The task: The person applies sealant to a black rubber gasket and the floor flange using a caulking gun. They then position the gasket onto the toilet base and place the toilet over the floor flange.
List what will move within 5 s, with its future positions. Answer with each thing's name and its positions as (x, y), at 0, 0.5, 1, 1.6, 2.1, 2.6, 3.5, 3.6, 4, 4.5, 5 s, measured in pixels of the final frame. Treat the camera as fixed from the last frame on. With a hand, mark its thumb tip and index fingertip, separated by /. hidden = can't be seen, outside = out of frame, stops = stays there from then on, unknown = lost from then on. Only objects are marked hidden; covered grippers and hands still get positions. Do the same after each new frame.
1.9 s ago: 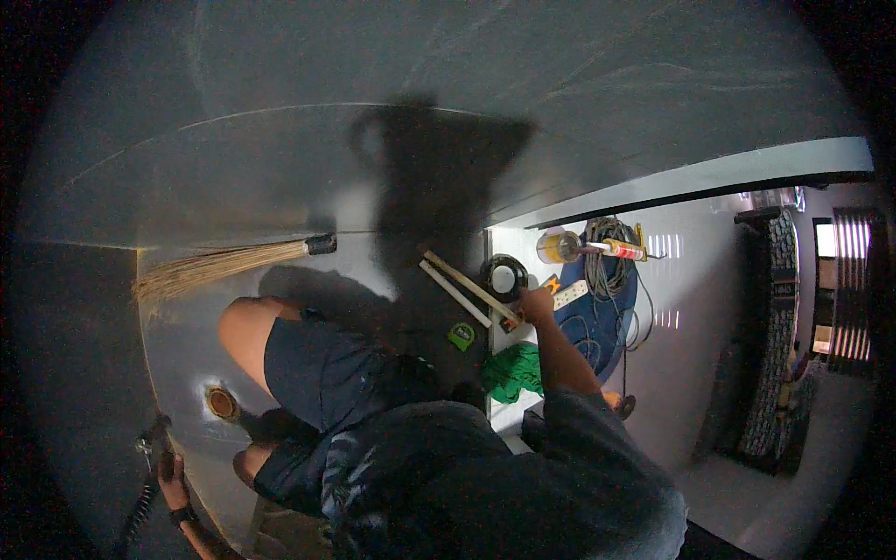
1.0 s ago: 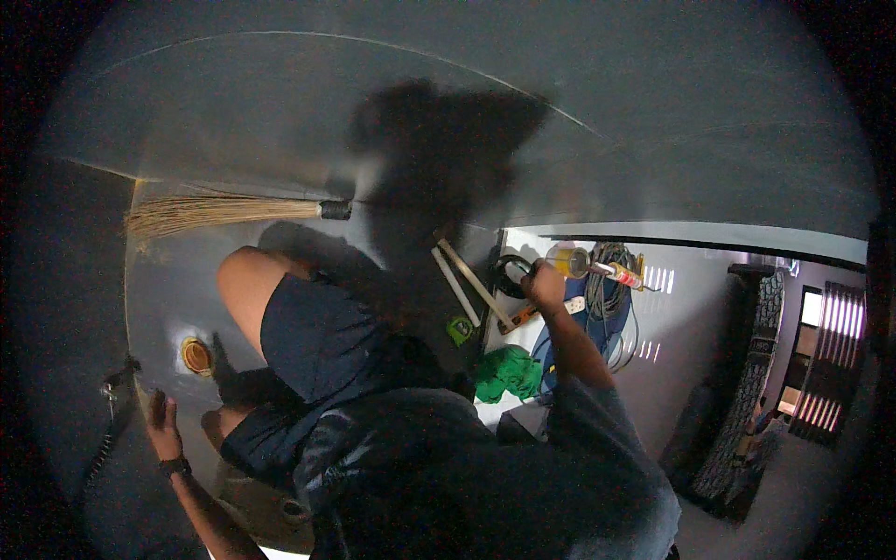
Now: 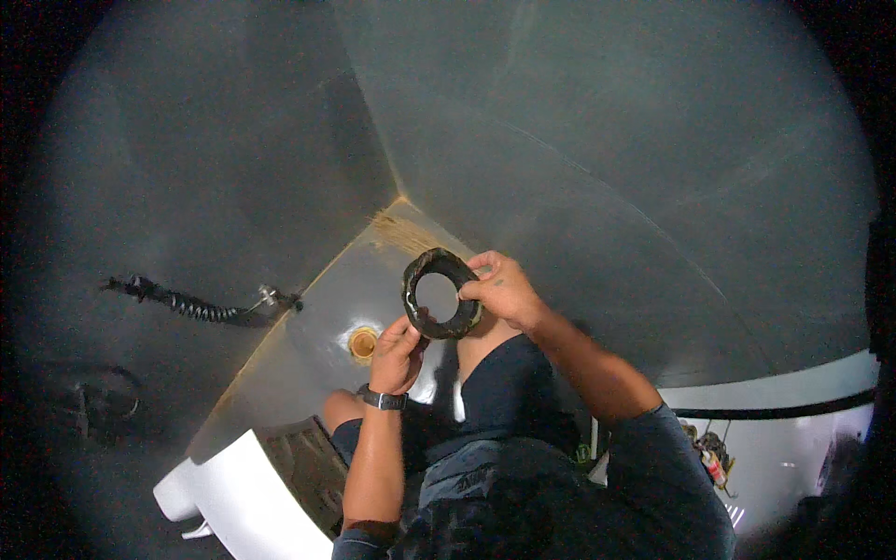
black rubber gasket ring: (441, 294) (344, 307) (285, 289) (306, 241) (367, 270) (326, 295) (330, 296) (332, 295) (346, 281) (367, 262) (318, 304)
yellow caulking gun with sealant tube: (714, 466) (714, 466) (714, 466) (714, 466) (714, 466) (714, 429) (737, 453) (746, 459) (749, 497) (763, 522) (726, 379)
left hand: (413, 326)/(425, 313) (328, 335)/(326, 325) (272, 301)/(274, 292) (286, 263)/(288, 249) (350, 269)/(344, 275) (310, 293)/(310, 293) (318, 293)/(316, 297) (319, 294)/(317, 299) (327, 271)/(333, 273) (350, 273)/(345, 268) (311, 310)/(315, 313)
right hand: (463, 292)/(471, 267) (485, 306)/(492, 269) (625, 473)/(629, 478) (665, 488)/(676, 485) (687, 462)/(705, 440) (702, 447)/(706, 439) (750, 460)/(747, 458) (756, 466)/(759, 467) (765, 519)/(765, 525) unknown

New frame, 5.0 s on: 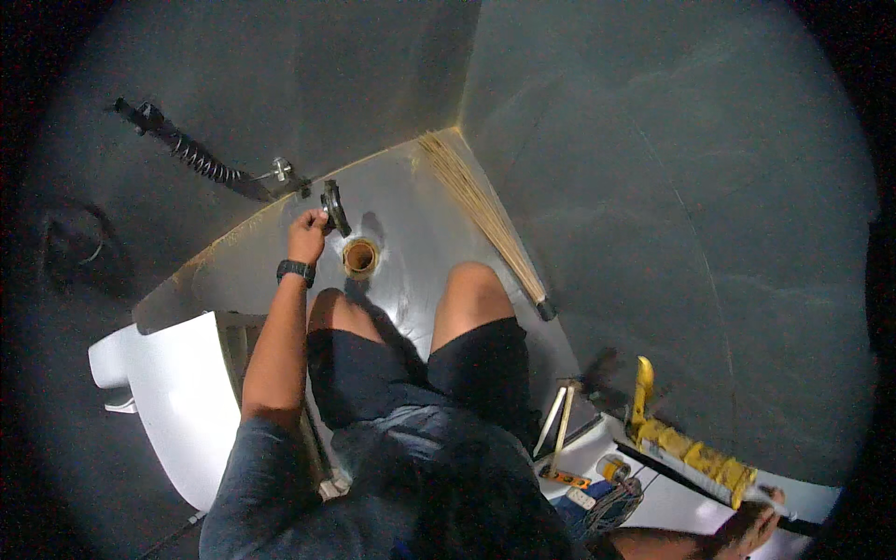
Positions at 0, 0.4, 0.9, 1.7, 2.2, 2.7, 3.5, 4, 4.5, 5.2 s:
black rubber gasket ring: (335, 209) (301, 233) (311, 239) (349, 204) (355, 274) (364, 267) (354, 275) (347, 290) (346, 300) (326, 283)
yellow caulking gun with sealant tube: (689, 458) (559, 227) (448, 165) (452, 171) (433, 136) (430, 163) (406, 184) (395, 181) (393, 182) (406, 170)
left hand: (326, 212)/(328, 216) (293, 249)/(292, 246) (298, 261)/(299, 258) (343, 223)/(342, 222) (348, 285)/(349, 285) (358, 281)/(360, 276) (344, 279)/(350, 277) (345, 290)/(345, 291) (345, 298)/(345, 297) (322, 300)/(320, 290)
right hand: (775, 500)/(773, 495) (655, 191)/(651, 179) (476, 107)/(482, 108) (441, 203)/(446, 178) (434, 176)/(439, 157) (460, 189)/(442, 179) (454, 192)/(429, 190) (501, 139)/(427, 168) (507, 175)/(433, 159) (496, 176)/(473, 174)

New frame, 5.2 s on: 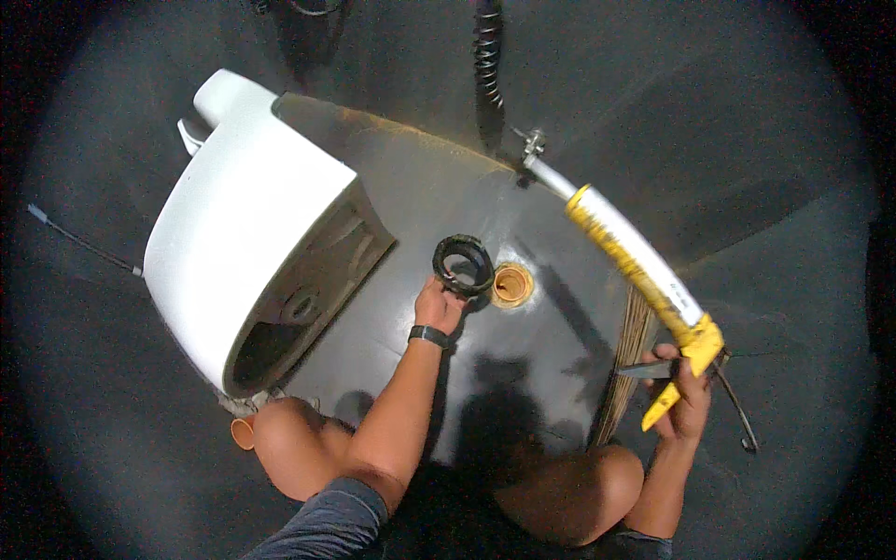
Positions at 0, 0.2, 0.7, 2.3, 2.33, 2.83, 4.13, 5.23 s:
black rubber gasket ring: (462, 265) (460, 260) (457, 250) (491, 258) (491, 254) (493, 255) (501, 260) (501, 261)
yellow caulking gun with sealant tube: (643, 269) (618, 282) (654, 269) (617, 310) (617, 307) (619, 304) (622, 302) (630, 299)
left hand: (444, 273)/(451, 264) (438, 268)/(440, 261) (435, 256)/(437, 250) (465, 257)/(469, 260) (466, 256)/(469, 259) (467, 253)/(471, 256) (481, 261)/(482, 253) (480, 262)/(480, 253)
right hand: (696, 354)/(676, 329) (685, 354)/(657, 341) (725, 362)/(681, 367) (710, 364)/(685, 359) (709, 364)/(684, 358) stops

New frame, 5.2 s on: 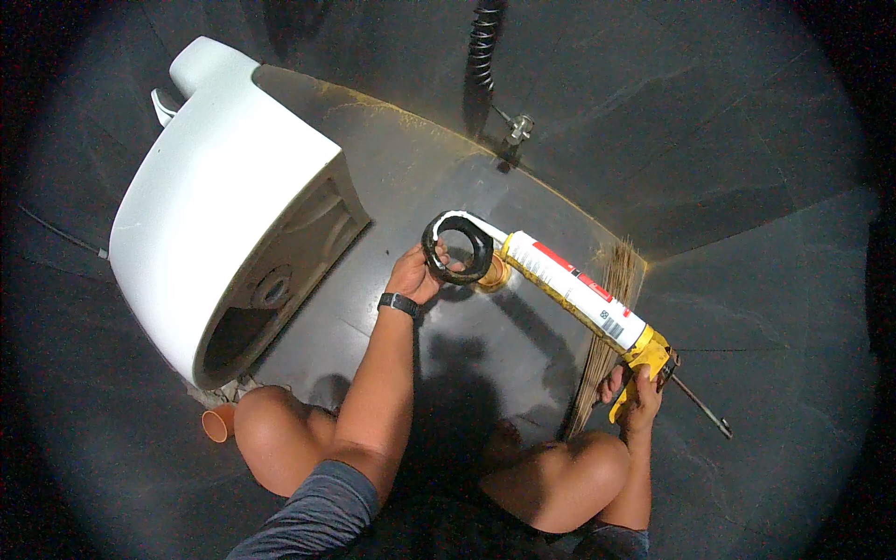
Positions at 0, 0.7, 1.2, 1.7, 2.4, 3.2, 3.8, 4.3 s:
black rubber gasket ring: (458, 248) (451, 245) (451, 240) (449, 234) (444, 227) (438, 216) (437, 210) (437, 208)
left hand: (437, 247)/(438, 239) (430, 244)/(433, 239) (429, 239)/(433, 233) (425, 232)/(432, 228) (420, 229)/(426, 222) (416, 219)/(421, 215) (414, 215)/(419, 210) (413, 209)/(420, 206)

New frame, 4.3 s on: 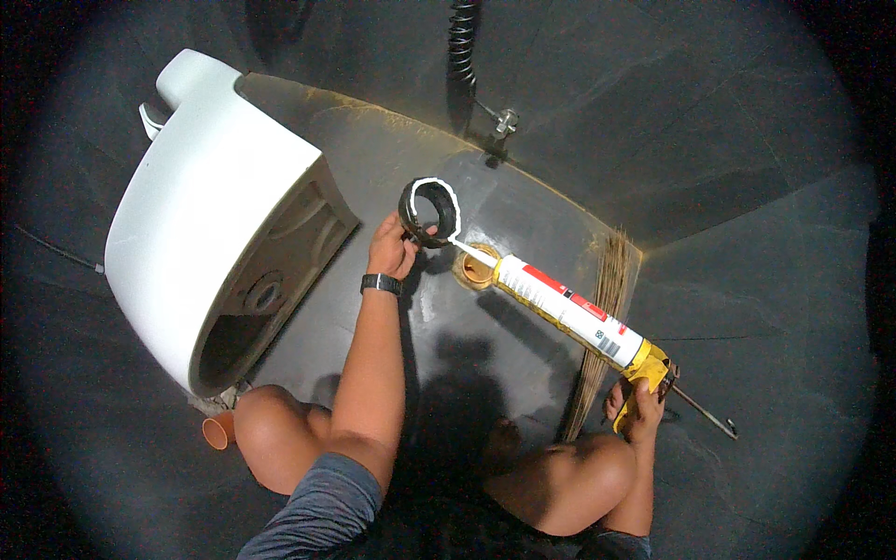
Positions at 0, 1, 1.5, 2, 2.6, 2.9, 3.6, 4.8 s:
black rubber gasket ring: (430, 213) (434, 215) (439, 217) (441, 223) (438, 217) (442, 220) (450, 229) (460, 234)
left hand: (405, 215)/(412, 211) (409, 214)/(417, 206) (412, 214)/(421, 212) (417, 221)/(423, 216) (414, 218)/(419, 215) (417, 221)/(423, 216) (426, 232)/(434, 223) (436, 229)/(446, 220)

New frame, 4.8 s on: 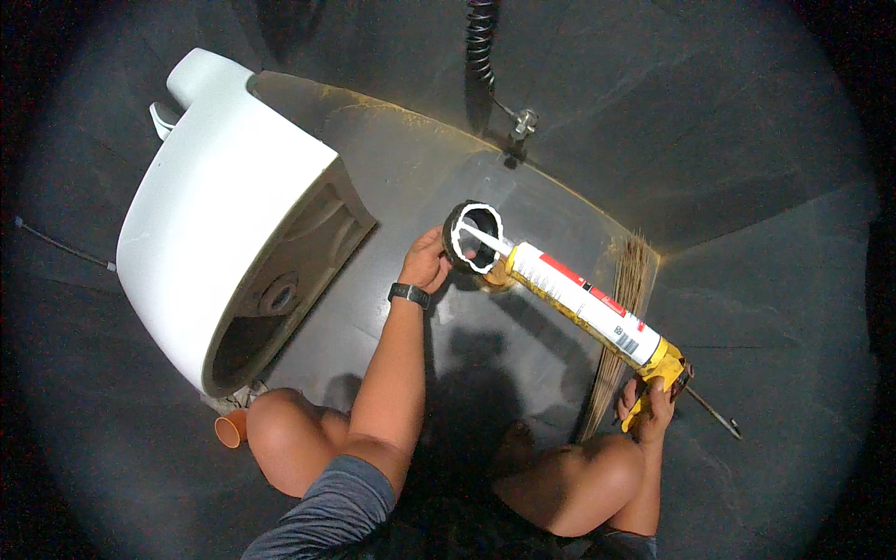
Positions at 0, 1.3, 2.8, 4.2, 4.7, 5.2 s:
black rubber gasket ring: (473, 237) (476, 239) (476, 235) (459, 177) (472, 182) (472, 173)
yellow caulking gun with sealant tube: (589, 307) (595, 297) (604, 290) (634, 266) (634, 263) (622, 244)
left hand: (449, 232)/(459, 222) (452, 236)/(460, 224) (453, 230)/(458, 226) (428, 185)/(431, 179) (438, 187)/(444, 181) (437, 179)/(443, 173)
right hand: (661, 377)/(643, 365) (665, 370)/(644, 357) (666, 364)/(648, 355) (683, 328)/(696, 283) (686, 340)/(694, 266) (687, 320)/(673, 245)

